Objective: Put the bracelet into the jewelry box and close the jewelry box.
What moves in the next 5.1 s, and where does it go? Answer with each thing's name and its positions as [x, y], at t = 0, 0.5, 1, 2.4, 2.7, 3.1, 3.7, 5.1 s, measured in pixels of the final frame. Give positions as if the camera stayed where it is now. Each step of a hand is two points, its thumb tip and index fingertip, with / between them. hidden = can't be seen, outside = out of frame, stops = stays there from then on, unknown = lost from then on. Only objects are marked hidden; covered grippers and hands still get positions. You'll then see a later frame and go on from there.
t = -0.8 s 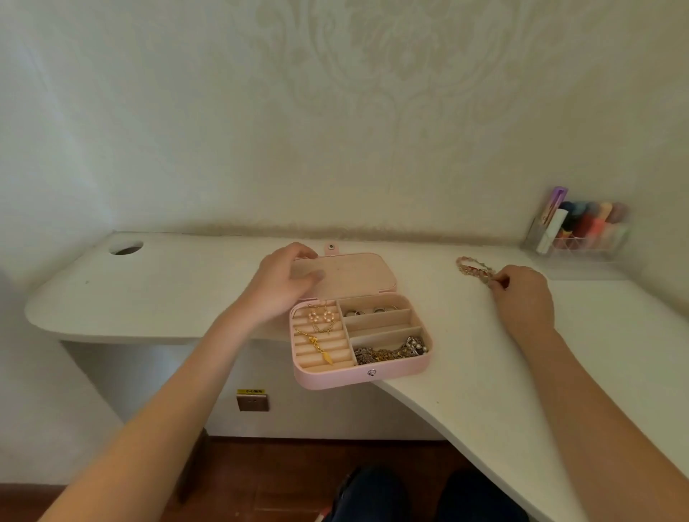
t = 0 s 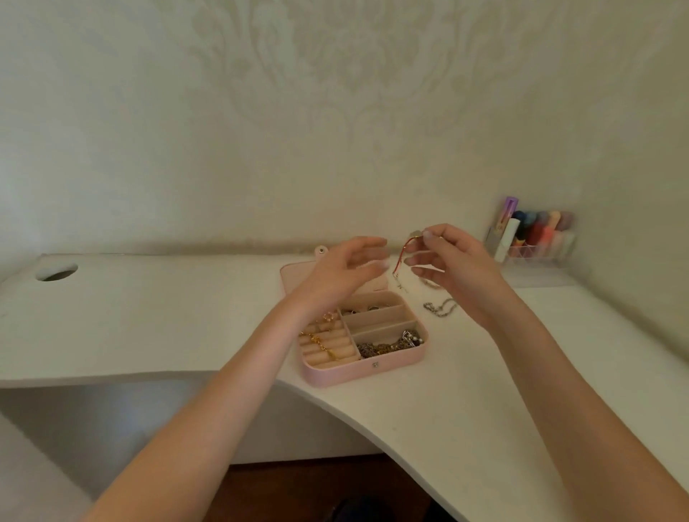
red string bracelet: [405, 254] [397, 269] [379, 274] [385, 323] [386, 322] [394, 321] hidden [392, 321]
silver chain bracelet: [440, 308] [440, 308] [440, 308] [440, 308] [438, 308] [434, 308] [420, 278] [354, 312]
left hand: [387, 265]/[388, 244] [368, 269]/[377, 279] [360, 266]/[368, 270] [357, 310]/[382, 316] [359, 308]/[381, 314] [376, 303]/[395, 306] [419, 298]/[412, 281] [349, 311]/[354, 314]
right hand: [422, 234]/[418, 240] [417, 262]/[413, 265] [394, 274]/[389, 268] [455, 291]/[451, 282] [448, 304]/[441, 303] [437, 302]/[444, 300] [428, 261]/[420, 269] [473, 278]/[461, 265]

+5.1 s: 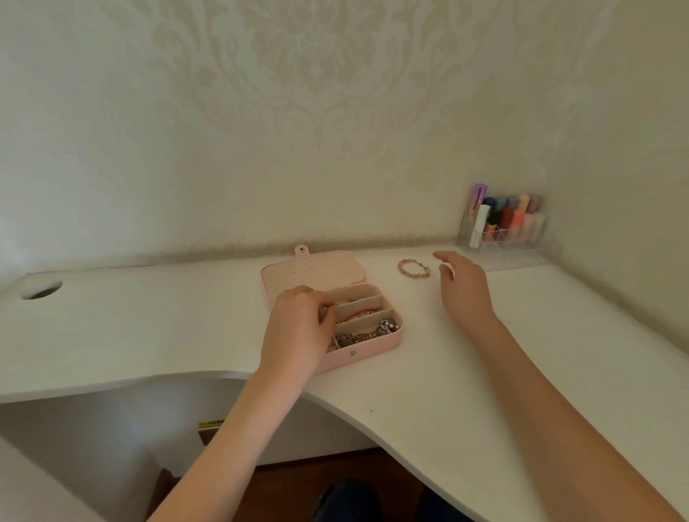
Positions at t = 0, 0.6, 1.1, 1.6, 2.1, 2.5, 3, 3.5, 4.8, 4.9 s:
pink jewelry box: [336, 317] [336, 317] [336, 317] [336, 317] [336, 317] [339, 310] [346, 301] [351, 293] [339, 292] [340, 292]
silver chain bracelet: [332, 305] hidden hidden hidden [347, 298] [347, 298] hidden hidden hidden hidden
pink beaded bracelet: [413, 269] [393, 275] [357, 291] [362, 306] [360, 308] [360, 308] [360, 308] hidden hidden hidden
left hand: [327, 304]/[332, 307] [357, 293]/[347, 270] [346, 288]/[336, 283] [344, 297]/[346, 302] [282, 280]/[252, 286] [283, 281]/[254, 257] [286, 276]/[289, 254] [334, 291]/[304, 257] [339, 329]/[301, 259] [341, 326]/[300, 258]
right hand: [447, 264]/[436, 252] [396, 255]/[394, 256] [373, 280]/[379, 280] [373, 289]/[374, 291] [376, 266]/[367, 288] [373, 258]/[365, 263] [388, 268]/[388, 252] [388, 271]/[378, 256] [353, 321]/[359, 265] [357, 315]/[361, 263]

